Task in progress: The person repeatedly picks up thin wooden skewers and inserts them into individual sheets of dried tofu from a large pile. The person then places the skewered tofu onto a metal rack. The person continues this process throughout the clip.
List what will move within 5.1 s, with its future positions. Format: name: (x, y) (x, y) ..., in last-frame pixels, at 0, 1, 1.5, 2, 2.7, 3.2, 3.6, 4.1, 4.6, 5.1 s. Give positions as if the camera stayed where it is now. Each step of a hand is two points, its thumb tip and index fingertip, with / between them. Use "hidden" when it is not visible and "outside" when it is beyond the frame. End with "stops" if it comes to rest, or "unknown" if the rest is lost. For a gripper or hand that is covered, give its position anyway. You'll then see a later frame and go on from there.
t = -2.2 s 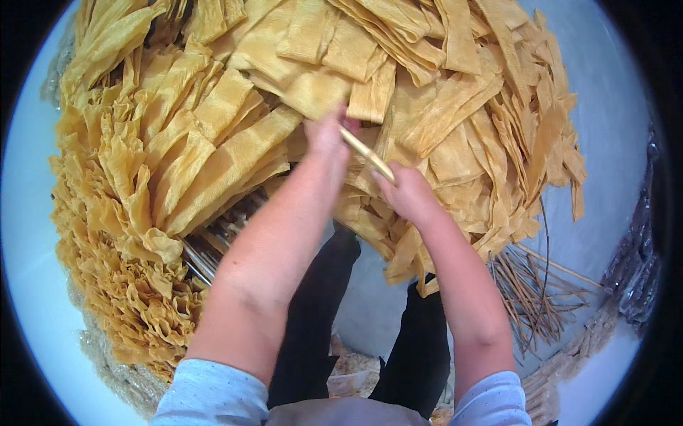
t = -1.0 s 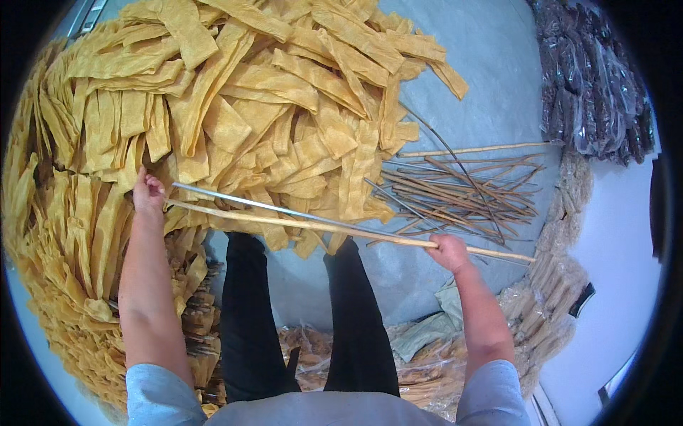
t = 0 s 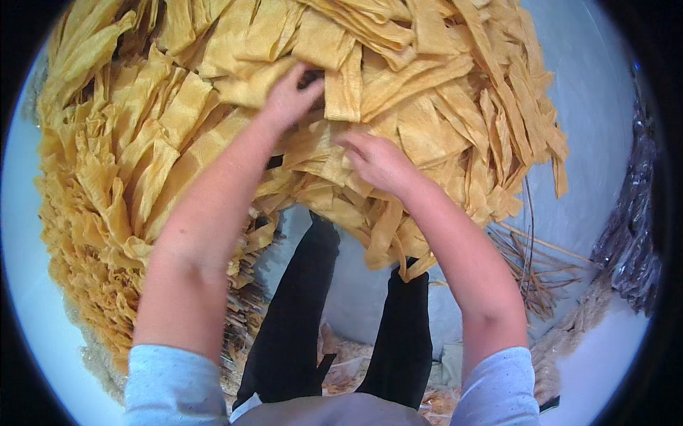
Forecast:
thick bamboo pole with thinner stick: hidden (271, 70) (253, 80) (396, 212) (401, 254) (443, 308) (489, 351) (533, 325) (531, 289) (527, 269)
left hand: (324, 79)/(313, 64) (243, 54)/(240, 46) (253, 65)/(251, 49) (278, 89)/(286, 73) (319, 166)/(352, 154) (364, 214)/(381, 211) (344, 198)/(366, 191) (390, 238)/(400, 231) (306, 162)/(299, 151) (320, 101)/(294, 95)
right hand: (351, 150)/(343, 141) (289, 76)/(310, 62) (269, 90)/(283, 77) (405, 235)/(408, 223) (470, 372)/(475, 359) (407, 280)/(413, 266) (492, 397)/(498, 388) (476, 295)/(479, 285) (506, 292)/(511, 275) (275, 128)/(265, 116)

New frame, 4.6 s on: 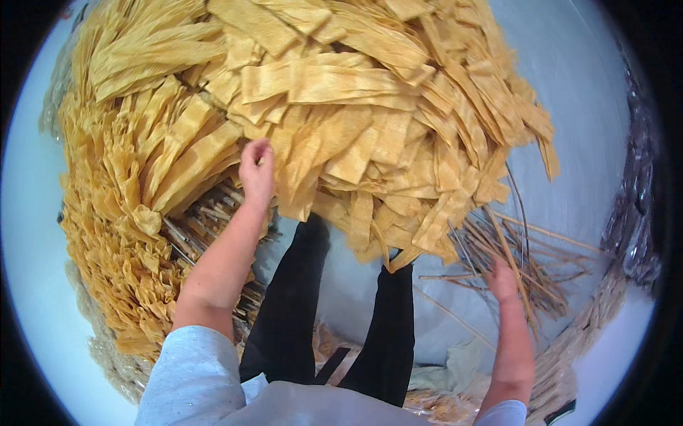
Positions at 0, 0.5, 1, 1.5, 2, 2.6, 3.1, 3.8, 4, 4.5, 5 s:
thick bamboo pole with thinner stick: (512, 266) (547, 270) stops
pair of weathered brown bamboo sticks: hidden hidden (234, 83) (234, 83) (244, 86) (250, 107) (249, 143) (356, 245) (402, 260) (436, 289) (446, 249)
left hand: (270, 148)/(266, 141) (288, 106)/(272, 104) (267, 114)/(264, 99) (266, 113)/(262, 96) (264, 103)/(254, 92) (253, 80)/(258, 87) (301, 124)/(302, 131) (280, 113)/(280, 119) (302, 138)/(303, 146) (317, 139)/(314, 147) (358, 161)/(357, 160)
right hand: (491, 275)/(494, 257) (242, 122)/(237, 115) (279, 86)/(277, 68) (304, 97)/(301, 89) (267, 89)/(277, 81) (265, 122)/(285, 127) (352, 218)/(365, 233) (483, 394)/(484, 399) (427, 300)/(432, 283) (456, 339)/(465, 329) (452, 273)/(458, 264)

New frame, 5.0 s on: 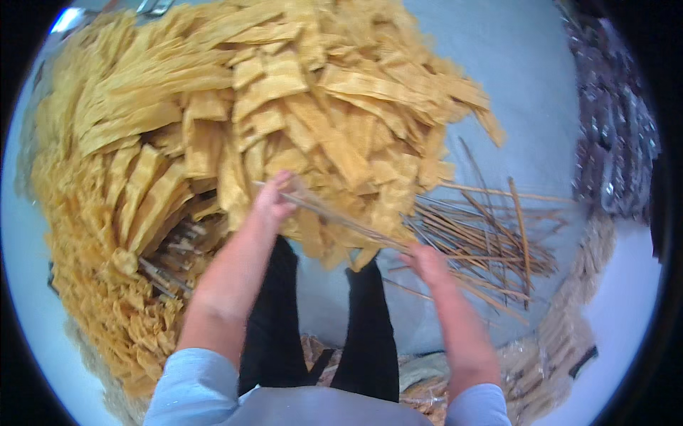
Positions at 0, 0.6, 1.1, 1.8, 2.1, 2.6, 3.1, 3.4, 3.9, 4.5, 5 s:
dark brown stick: hidden hidden hidden hidden hidden (208, 136) (242, 157) (256, 167) (271, 172) (351, 239) (404, 256)
bunch of folded dried tofu sheets: (267, 91) (248, 102) (234, 103) (240, 102) (241, 106) (234, 107) (233, 126) (222, 133) (229, 141) (240, 143) (278, 155)
left hand: (289, 173)/(290, 173) (199, 169)/(205, 162) (184, 110)/(190, 108) (192, 110)/(202, 107) (182, 117)/(193, 115) (184, 117)/(185, 117) (240, 148)/(237, 138) (234, 150)/(227, 143) (242, 158)/(243, 155) (240, 161)/(246, 151) (274, 172)/(283, 167)
right hand: (403, 258)/(408, 249) (375, 223)/(372, 214) (203, 127)/(196, 105) (196, 117)/(191, 103) (191, 123)/(186, 112) (207, 136)/(202, 129) (229, 158)/(234, 143) (252, 165)/(250, 151) (263, 175)/(271, 173) (431, 302)/(437, 296) (444, 286)/(447, 274)

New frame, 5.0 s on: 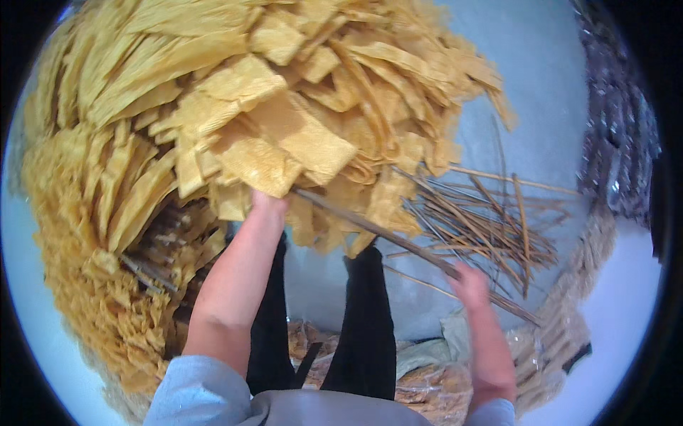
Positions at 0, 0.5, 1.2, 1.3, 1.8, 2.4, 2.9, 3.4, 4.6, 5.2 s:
dark brown stick: (406, 245) (462, 234) hidden hidden hidden hidden hidden hidden hidden hidden
long yellow bamboo stick: hidden hidden hidden hidden (238, 141) (389, 276) (435, 372) outside (535, 412) (528, 360)
bunch of folded dried tofu sheets: (261, 133) (249, 129) (184, 93) (182, 100) (196, 120) (277, 113) stops
left hand: (259, 152)/(270, 146) (220, 154)/(229, 149) (164, 99)/(176, 95) (163, 103)/(175, 99) (202, 159)/(203, 143) (338, 232)/(342, 235) (309, 299)/(312, 298) outside outside (514, 346)/(512, 347)
right hand: (448, 279)/(452, 266) (467, 261)/(469, 250) (197, 103)/(198, 97) (195, 103)/(198, 99) (256, 141)/(262, 148) (433, 315)/(438, 313) (440, 369)/(445, 365) (420, 368)/(423, 364) (513, 364)/(514, 361) (518, 357)/(519, 351)

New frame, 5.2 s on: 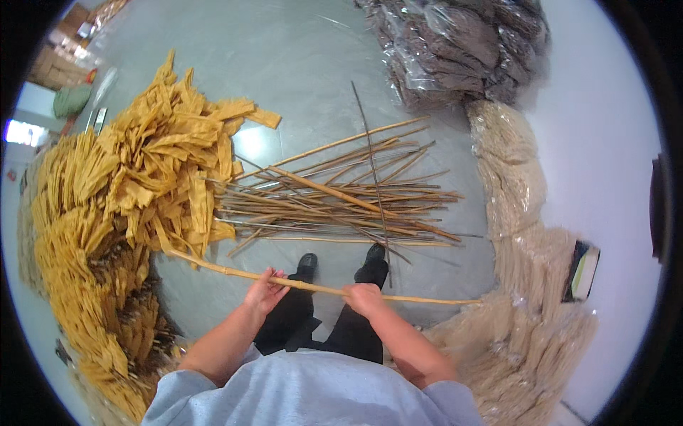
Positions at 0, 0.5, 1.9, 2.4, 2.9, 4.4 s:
thick bamboo pole with thinner stick: (352, 200) (352, 200) (308, 211) (323, 232) (321, 236) (298, 222)
long yellow bamboo stick: (320, 289) (325, 264) (318, 235) (318, 255) (322, 253) (313, 251)
left hand: (269, 268)/(275, 271) (299, 260)/(303, 262) (330, 221)/(329, 222) (309, 248)/(309, 250) (286, 254)/(279, 253) (274, 262)/(278, 266)
right hand: (344, 300)/(347, 294) (384, 210)/(386, 211) (322, 215)/(317, 207) (336, 225)/(333, 219) (320, 236)/(319, 230) (311, 230)/(307, 227)

